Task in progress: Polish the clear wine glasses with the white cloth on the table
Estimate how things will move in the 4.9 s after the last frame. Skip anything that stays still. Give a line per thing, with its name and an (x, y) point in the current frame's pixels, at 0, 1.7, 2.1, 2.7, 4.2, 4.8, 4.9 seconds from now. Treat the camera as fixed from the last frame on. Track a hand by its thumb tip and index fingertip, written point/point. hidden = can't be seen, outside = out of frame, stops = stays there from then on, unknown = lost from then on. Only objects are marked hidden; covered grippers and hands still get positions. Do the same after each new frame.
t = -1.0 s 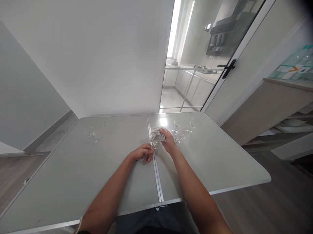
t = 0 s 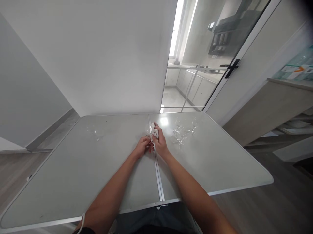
white cloth: (156, 133) (145, 137) (151, 137) (148, 143) stops
clear wine glass: (149, 133) (139, 132) (146, 132) (145, 135) (142, 135) (138, 135) (137, 133)
left hand: (152, 138)/(151, 143) (138, 132)/(152, 133) (145, 135)/(153, 137) (146, 135)/(147, 130) (144, 136)/(146, 131) (133, 129)/(139, 128) (138, 129)/(135, 126)
right hand: (153, 135)/(153, 129) (143, 142)/(142, 133) (152, 139)/(148, 134) (144, 144)/(145, 142) (144, 143)/(145, 142) (145, 143)/(144, 138) (147, 138)/(146, 138)

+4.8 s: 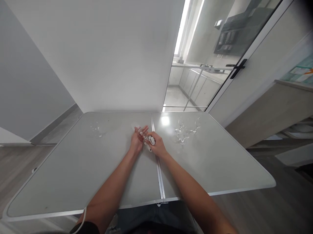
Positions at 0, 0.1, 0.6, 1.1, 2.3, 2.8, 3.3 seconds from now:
white cloth: (150, 142) (152, 141) (156, 136) (152, 139) (153, 137) (159, 140) (161, 145)
clear wine glass: (140, 133) (139, 131) (147, 132) (145, 126) (139, 127) (148, 125) (160, 130)
left hand: (136, 126)/(141, 126) (141, 127)/(138, 124) (147, 131)/(150, 126) (149, 133)/(154, 128) (151, 134)/(154, 129) (148, 137)/(150, 141) (153, 142)/(153, 147)
right hand: (147, 141)/(146, 136) (149, 136)/(148, 136) (160, 132)/(159, 125) (151, 137)/(151, 135) (152, 135)/(152, 134) (167, 127)/(160, 133) (153, 137)/(153, 135)

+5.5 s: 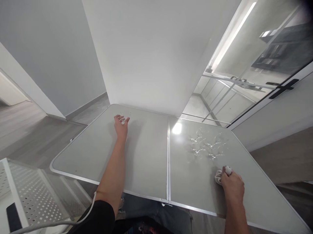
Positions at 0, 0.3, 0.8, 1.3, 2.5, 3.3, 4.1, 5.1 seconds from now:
white cloth: (222, 175) (198, 163) (173, 138) (171, 139) (171, 141) (174, 140) (170, 141) (172, 146)
clear wine glass: (122, 120) (152, 126) (167, 137) (168, 138) (170, 139) (171, 138) stops
left hand: (130, 118)/(123, 115) (157, 131)/(153, 122) (167, 141)/(166, 131) (169, 143)/(167, 132) (165, 139)/(168, 132) (166, 139)/(165, 136) (168, 138)/(166, 141) (170, 139)/(164, 143)
right hand: (224, 169)/(222, 168) (206, 158)/(203, 153) (177, 133)/(175, 130) (177, 138)/(176, 128) (178, 134)/(176, 130) (183, 134)/(182, 130) (178, 134)/(174, 134) (180, 136)/(176, 134)

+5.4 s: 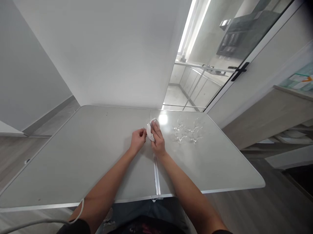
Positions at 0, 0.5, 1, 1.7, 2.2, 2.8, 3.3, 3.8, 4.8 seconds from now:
white cloth: (151, 131) (159, 137) (154, 134) (148, 139) (149, 138) (149, 136) (148, 137) (152, 135) (150, 139)
clear wine glass: (151, 130) (155, 136) (149, 128) (144, 131) (143, 130) (143, 131) (139, 127) (143, 129) (143, 129)
left hand: (148, 130)/(146, 137) (153, 140)/(147, 143) (149, 131)/(148, 130) (146, 128)/(146, 126) (145, 128)/(145, 125) (144, 128)/(143, 124) (139, 127)/(137, 120) (145, 131)/(141, 122) (148, 132)/(143, 123)
right hand: (152, 136)/(150, 126) (161, 126)/(157, 130) (151, 132)/(150, 128) (145, 135)/(145, 133) (145, 138)/(145, 136) (144, 138)/(145, 135) (154, 130)/(152, 129) (151, 133)/(152, 131) (149, 135)/(150, 135)

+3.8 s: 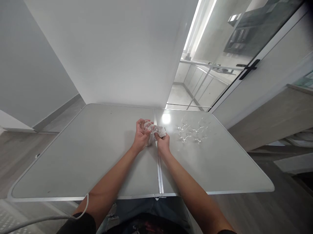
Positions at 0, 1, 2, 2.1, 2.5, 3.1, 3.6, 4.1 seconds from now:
white cloth: (156, 134) (153, 138) (156, 138) (156, 140) (154, 146) (202, 167) (207, 166) (173, 161)
clear wine glass: (147, 127) (147, 128) (146, 125) (147, 126) (154, 131) (202, 148) (207, 151) (211, 151)
left hand: (149, 130)/(145, 121) (151, 131)/(146, 121) (149, 126)/(140, 119) (151, 128)/(142, 120) (158, 135)/(153, 124) (152, 130)/(154, 134) (151, 130)/(153, 134) (151, 130)/(146, 139)
right hand: (154, 132)/(155, 130) (153, 134)/(153, 134) (157, 133)/(156, 125) (155, 136)/(154, 124) (152, 139)/(151, 137) (201, 153)/(200, 149) (207, 152)/(206, 150) (170, 148)/(173, 153)

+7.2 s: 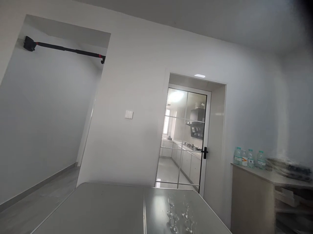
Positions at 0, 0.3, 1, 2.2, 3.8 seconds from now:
clear wine glass: (191, 226) (191, 226) outside (126, 212) (116, 209)
clear wine glass: (175, 224) (175, 224) (176, 221) (111, 213) (107, 210)

